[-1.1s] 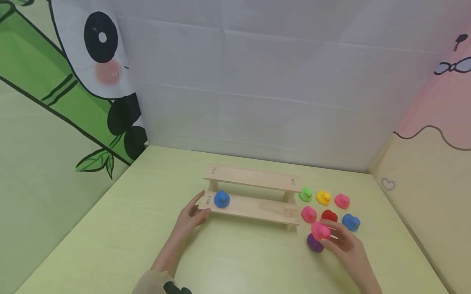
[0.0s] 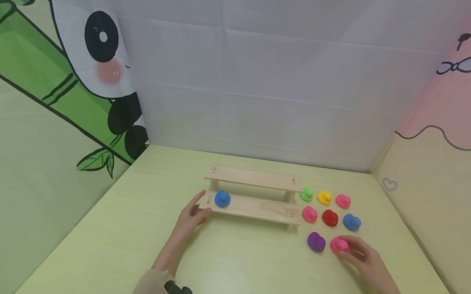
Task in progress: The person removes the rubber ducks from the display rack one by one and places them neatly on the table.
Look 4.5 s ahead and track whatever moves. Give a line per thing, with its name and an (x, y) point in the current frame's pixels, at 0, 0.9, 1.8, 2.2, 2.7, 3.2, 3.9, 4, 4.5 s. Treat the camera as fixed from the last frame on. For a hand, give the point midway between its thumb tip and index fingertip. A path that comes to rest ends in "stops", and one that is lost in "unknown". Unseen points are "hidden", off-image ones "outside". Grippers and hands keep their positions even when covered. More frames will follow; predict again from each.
right hand: (329, 242) (331, 243) (332, 230) (327, 216) (295, 206) (256, 200) (219, 197) (216, 197) (214, 197)

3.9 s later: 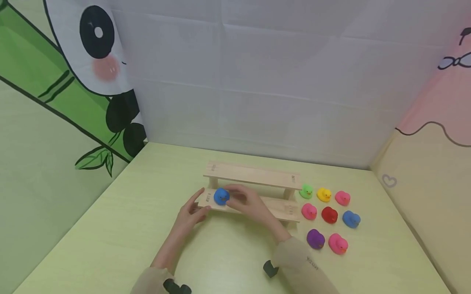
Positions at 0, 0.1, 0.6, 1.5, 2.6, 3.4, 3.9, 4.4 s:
blue rubber duck: (222, 197) (221, 197) (221, 197) (224, 196) (244, 209) (308, 221) (354, 225) (356, 230)
right hand: (219, 195) (216, 195) (214, 195) (218, 196) (237, 207) (302, 219) (346, 224) (351, 228)

